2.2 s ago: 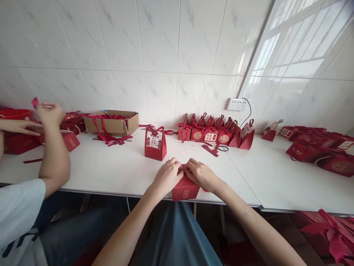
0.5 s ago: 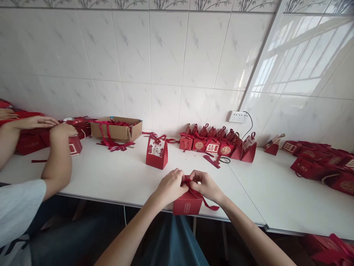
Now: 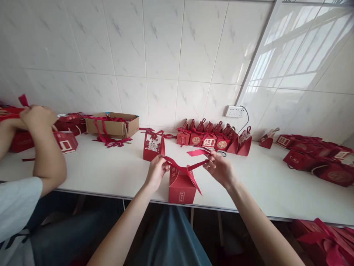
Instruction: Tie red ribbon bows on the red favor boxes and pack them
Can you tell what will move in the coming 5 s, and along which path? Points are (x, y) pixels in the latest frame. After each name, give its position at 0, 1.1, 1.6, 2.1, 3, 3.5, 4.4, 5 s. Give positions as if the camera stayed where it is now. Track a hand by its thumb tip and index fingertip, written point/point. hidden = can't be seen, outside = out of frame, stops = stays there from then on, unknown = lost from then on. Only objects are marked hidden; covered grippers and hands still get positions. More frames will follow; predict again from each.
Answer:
red satin ribbon: (185, 168) (182, 172) (187, 162) (183, 135) (186, 137) (183, 150) (181, 153) (183, 150)
left hand: (167, 158)/(164, 159) (133, 163)/(129, 156) (176, 122)/(173, 126) (184, 112)/(183, 118) (180, 144)/(178, 155) (183, 145)/(177, 157) (186, 144)/(183, 152) (189, 149)/(191, 154)
right hand: (212, 154)/(210, 155) (234, 164)/(236, 159) (198, 130)/(211, 114) (180, 126)/(182, 123) (192, 127)/(198, 115) (189, 128)/(192, 134) (183, 157)/(184, 157) (189, 157)/(184, 153)

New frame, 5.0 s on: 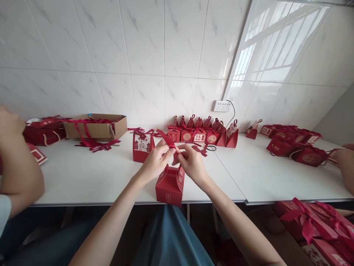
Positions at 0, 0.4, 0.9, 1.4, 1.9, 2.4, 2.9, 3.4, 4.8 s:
red favor box with gold print: (170, 186) (170, 186) (170, 186) (173, 186) (174, 185) (180, 187) (180, 186) (179, 186) (178, 190)
red satin ribbon: (172, 149) (172, 150) (173, 165) (175, 176) (177, 175) (179, 178) (180, 178) (179, 179) (177, 173)
left hand: (177, 147)/(180, 153) (166, 143)/(171, 142) (150, 158)/(152, 161) (148, 172)/(145, 163) (163, 174)/(161, 183) (166, 176)/(159, 189) (167, 176)/(161, 185) (165, 176)/(161, 184) (179, 167)/(179, 169)
right hand: (179, 155)/(174, 151) (178, 143)/(176, 147) (202, 162)/(204, 164) (218, 177)/(220, 174) (197, 179)/(194, 183) (193, 170)/(197, 183) (194, 175)/(199, 184) (197, 173)/(198, 180) (176, 175)/(182, 171)

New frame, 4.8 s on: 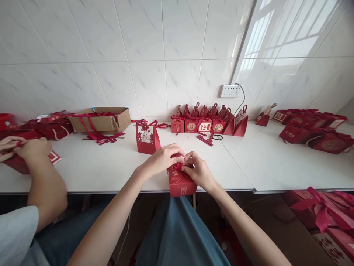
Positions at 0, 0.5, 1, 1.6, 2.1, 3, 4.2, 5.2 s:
red satin ribbon: (180, 163) (180, 164) (180, 166) (182, 166) (180, 167) (178, 168) (180, 169) (182, 170)
left hand: (182, 157)/(183, 159) (178, 164)/(178, 166) (180, 166)/(183, 170) (179, 164)/(182, 171) (170, 163)/(170, 171) (168, 170)/(164, 177) unknown
right hand: (180, 165)/(186, 161) (183, 162)/(188, 160) (183, 161)/(185, 162) (184, 167)/(182, 170) (197, 163)/(192, 166) (187, 166)/(196, 175) (193, 166)/(199, 177) (208, 170)/(203, 168)

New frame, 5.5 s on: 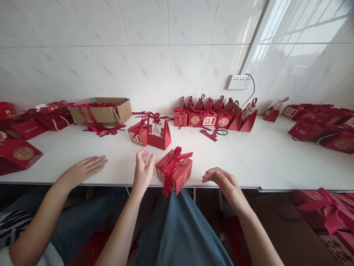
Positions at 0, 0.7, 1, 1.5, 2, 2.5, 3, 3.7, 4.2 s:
red favor box with gold print: (174, 171) (175, 171) (178, 168) (179, 172) (180, 171) (180, 173) (182, 177) (181, 172) (180, 172)
red satin ribbon: (174, 161) (175, 160) (178, 157) (182, 166) (179, 162) (183, 164) (184, 170) (180, 166) (178, 162)
left hand: (158, 156)/(152, 151) (161, 164)/(159, 161) (163, 159)/(162, 157) (180, 183)/(183, 181) (172, 151)/(176, 153) (178, 162)/(180, 164) (182, 165)/(179, 167) (178, 160)/(177, 163) (174, 156)/(173, 156)
right hand: (215, 169)/(206, 173) (191, 170)/(193, 186) (194, 157)/(197, 166) (193, 173)/(192, 188) (193, 171)/(191, 185) (195, 165)/(194, 176) (195, 177)/(201, 192) (194, 172)/(198, 187) (201, 166)/(203, 181)

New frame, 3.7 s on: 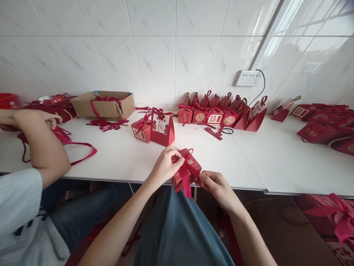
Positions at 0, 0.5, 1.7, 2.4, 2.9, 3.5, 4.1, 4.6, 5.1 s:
red favor box with gold print: (185, 170) (184, 171) (180, 173) (180, 181) (181, 178) (183, 175) (185, 173) stops
red satin ribbon: (184, 164) (182, 160) (178, 161) (177, 173) (178, 170) (181, 165) (182, 164) (184, 169) (184, 164)
left hand: (182, 158)/(181, 161) (179, 154)/(177, 154) (167, 157)/(166, 164) (174, 160)/(173, 166) (172, 160)/(172, 159) (173, 158)/(164, 170) (172, 159)/(166, 169) stops
right hand: (199, 172)/(203, 187) (207, 166)/(207, 180) (188, 153)/(194, 161) (175, 176)/(174, 164) (177, 174)/(174, 164) (194, 152)/(197, 164) (198, 155)/(200, 166) (176, 173)/(184, 151) (203, 172)/(209, 185)

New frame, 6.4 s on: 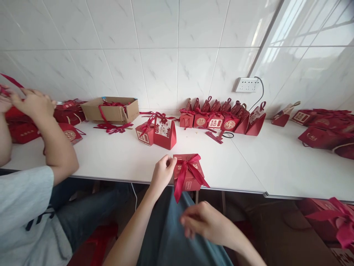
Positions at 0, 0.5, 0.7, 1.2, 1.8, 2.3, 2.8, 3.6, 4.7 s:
red favor box with gold print: (188, 173) (188, 172) (196, 167) (219, 164) (207, 167) hidden hidden (218, 170) (240, 186)
red satin ribbon: (186, 164) (186, 163) (206, 158) (248, 170) (236, 175) hidden hidden (246, 163) (258, 200)
left hand: (176, 157)/(170, 167) (173, 156)/(172, 165) (170, 157)/(173, 162) (203, 182)/(199, 161) (218, 200)/(213, 168) (251, 249)/(258, 220) outside (219, 259)/outside (253, 220)/(269, 226)
right hand: (181, 220)/(185, 233) (194, 187)/(195, 150) (202, 182)/(203, 154) (241, 172)/(214, 158) (233, 170)/(197, 160) unknown

